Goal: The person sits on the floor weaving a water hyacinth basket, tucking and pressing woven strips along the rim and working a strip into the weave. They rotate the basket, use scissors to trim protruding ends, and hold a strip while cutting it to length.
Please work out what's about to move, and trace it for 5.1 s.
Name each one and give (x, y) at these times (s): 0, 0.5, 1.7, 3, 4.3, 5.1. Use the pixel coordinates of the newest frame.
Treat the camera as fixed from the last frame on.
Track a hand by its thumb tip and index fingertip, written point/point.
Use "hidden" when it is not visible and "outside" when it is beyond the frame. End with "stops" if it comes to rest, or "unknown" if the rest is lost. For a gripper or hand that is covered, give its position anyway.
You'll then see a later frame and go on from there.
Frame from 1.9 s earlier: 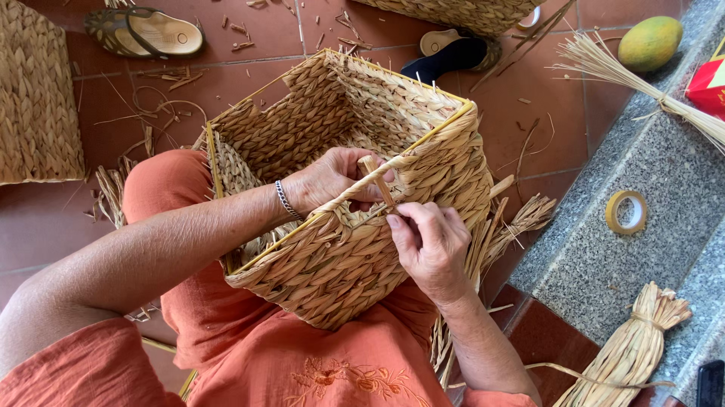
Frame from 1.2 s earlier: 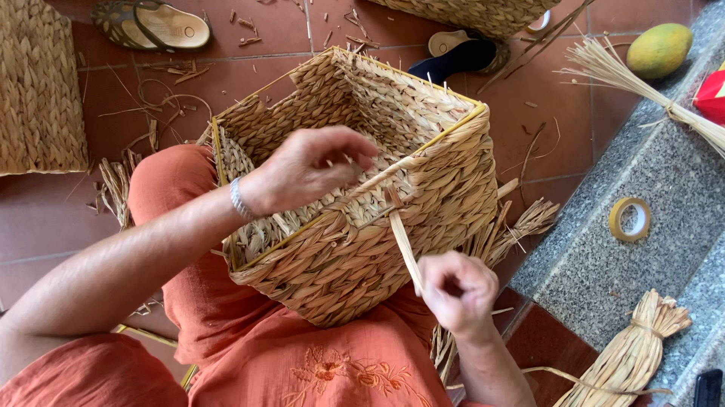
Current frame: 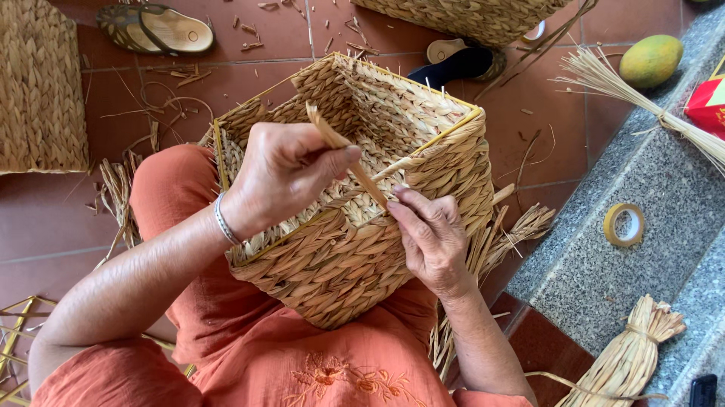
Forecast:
dried water hyacinth strip: (349, 156) (393, 163) (347, 164) (373, 193) (407, 297) (390, 287)
left hand: (353, 155)/(355, 153) (365, 208)/(384, 176) (326, 151)/(327, 131) (373, 206)/(388, 198) (367, 278)/(397, 245) (385, 282)/(400, 257)
right hand: (395, 216)/(392, 202) (359, 232)/(386, 199) (369, 243)/(379, 220) (377, 240)/(382, 227) (428, 338)/(438, 338) (379, 221)/(380, 209)

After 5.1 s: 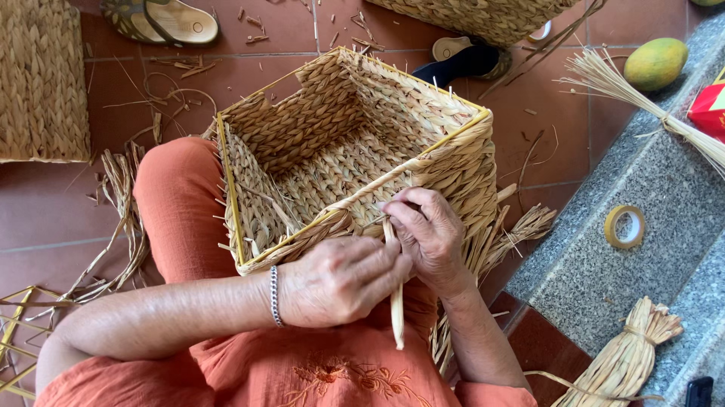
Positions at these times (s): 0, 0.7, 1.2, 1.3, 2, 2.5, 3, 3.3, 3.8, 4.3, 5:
woven water hyacinth basket with yellow wire rim: (356, 183) (358, 188) (357, 186) (357, 185) (357, 177) stops
dried water hyacinth strip: (395, 283) (389, 158) (378, 168) (378, 168) (363, 156) (381, 189) (381, 192) (383, 194) (386, 225) (384, 284) (365, 267)
left hand: (391, 278)/(408, 253) (368, 170)/(383, 151) (367, 168)/(369, 178) (369, 161)/(370, 174) (351, 173)/(366, 143) (377, 188)/(384, 193) (379, 209)/(392, 197) (383, 215)/(394, 203) (375, 198)/(388, 184) (363, 289)/(388, 253) (361, 267)/(376, 242)
right hand: (385, 217)/(387, 205) (375, 226)/(384, 200) (374, 231)/(391, 196) (381, 227)/(396, 202) (378, 234)/(382, 221) (379, 238)/(382, 222) (380, 238)/(381, 225) (378, 230)/(392, 222) (394, 233)/(400, 235) (397, 323)/(405, 322) (391, 216)/(397, 203)

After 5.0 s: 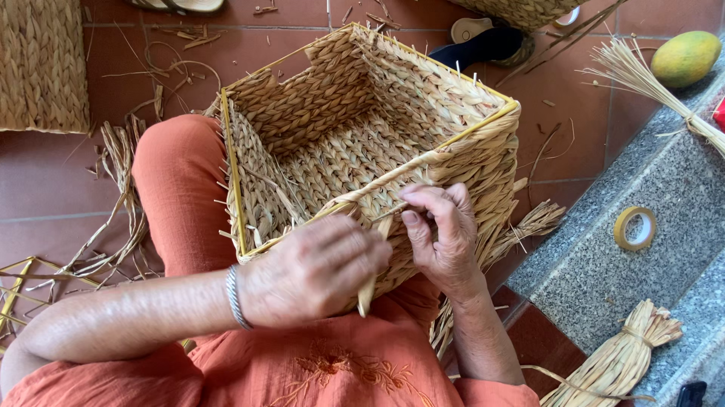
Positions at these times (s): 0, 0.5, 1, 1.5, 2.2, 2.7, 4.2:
dried water hyacinth strip: (373, 266) (404, 160) (393, 189) (351, 182) (378, 192) (380, 199) (379, 262)
left hand: (368, 265)/(386, 241) (381, 149)/(400, 129) (385, 184)/(407, 171) (350, 191)/(366, 179) (372, 186)/(383, 180) (377, 200)/(379, 191) (361, 296)/(383, 268)
right hand: (401, 211)/(410, 199) (385, 221)/(388, 198) (368, 224)/(382, 202) (373, 246)/(383, 220) (373, 245)/(378, 226) (376, 231)/(392, 221) (397, 242)/(400, 235)

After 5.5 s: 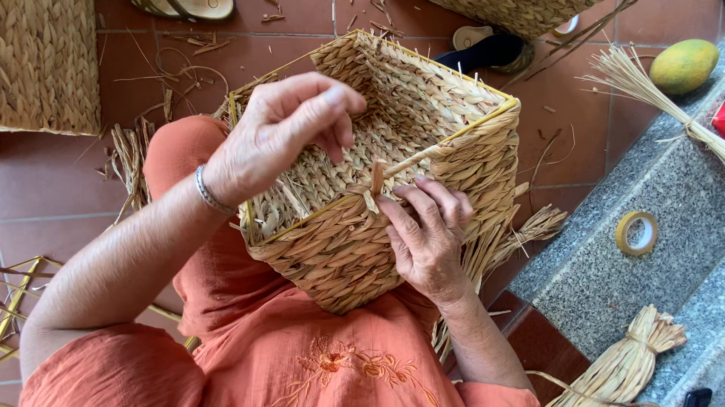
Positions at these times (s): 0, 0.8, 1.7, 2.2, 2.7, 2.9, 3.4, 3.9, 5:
dried water hyacinth strip: (377, 181) (385, 195) (372, 197) (381, 201) (379, 205) (378, 233) (376, 233) (377, 228) (373, 199)
left hand: (343, 114)/(361, 117) (374, 194)/(396, 185) (356, 186)/(373, 180) (373, 199)/(380, 192) (372, 208)/(388, 202) (359, 178)/(383, 161) (356, 290)/(373, 262) (361, 270)/(379, 241) (371, 190)/(395, 160)
right hand: (383, 222)/(383, 198) (359, 230)/(384, 195) (376, 235)/(382, 222) (376, 238)/(381, 224) (385, 222)/(389, 219) (388, 241)/(394, 245) (382, 256)/(394, 242) (395, 220)/(407, 207) (363, 233)/(379, 196)

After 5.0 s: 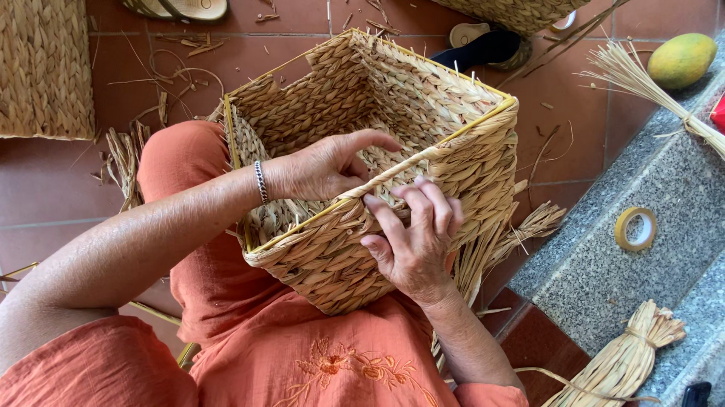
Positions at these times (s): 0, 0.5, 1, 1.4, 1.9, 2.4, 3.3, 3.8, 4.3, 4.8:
dried water hyacinth strip: (372, 203) (370, 208) (372, 206) (372, 205) (372, 211) (376, 242) (391, 228) (390, 210) stops
left hand: (370, 194)/(393, 163) (360, 215)/(375, 203) (366, 198)/(377, 192) (362, 198)/(373, 189) (365, 209)/(376, 202) (363, 229)/(387, 185) (369, 203)/(386, 196) (382, 208)/(394, 205) stops
right hand: (362, 239)/(377, 201) (364, 248)/(380, 223) (369, 245)/(376, 228) (370, 243)/(377, 227) (375, 228)/(389, 222) (379, 262)/(387, 261) (394, 234)/(408, 225) (394, 216)/(402, 207) (382, 230)/(398, 212) (385, 224)/(399, 213)

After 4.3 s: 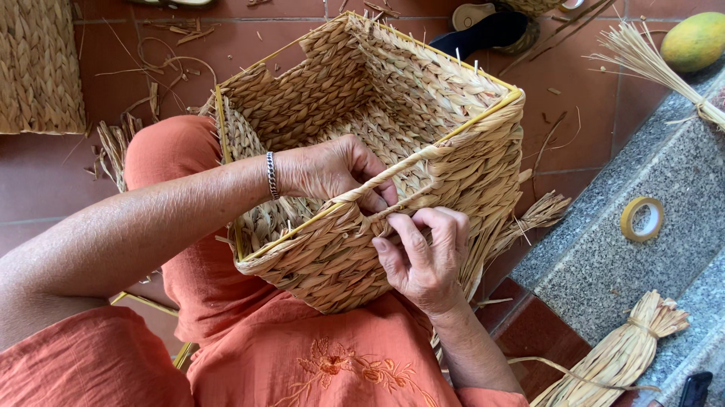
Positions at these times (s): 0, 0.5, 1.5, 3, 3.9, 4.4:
woven water hyacinth basket with yellow wire rim: (368, 162) (368, 161) (369, 162) (373, 170) (358, 179) (358, 165)
left hand: (382, 213)/(393, 207) (381, 211)/(393, 204) (404, 192)/(402, 196) (243, 155)/(270, 141) (275, 212)/(263, 212) (272, 199)/(244, 194)
right hand: (379, 232)/(396, 215) (382, 226)/(396, 215) (403, 219)/(415, 204) (408, 241)/(442, 210) (472, 208)/(521, 186) (476, 193)/(523, 171)

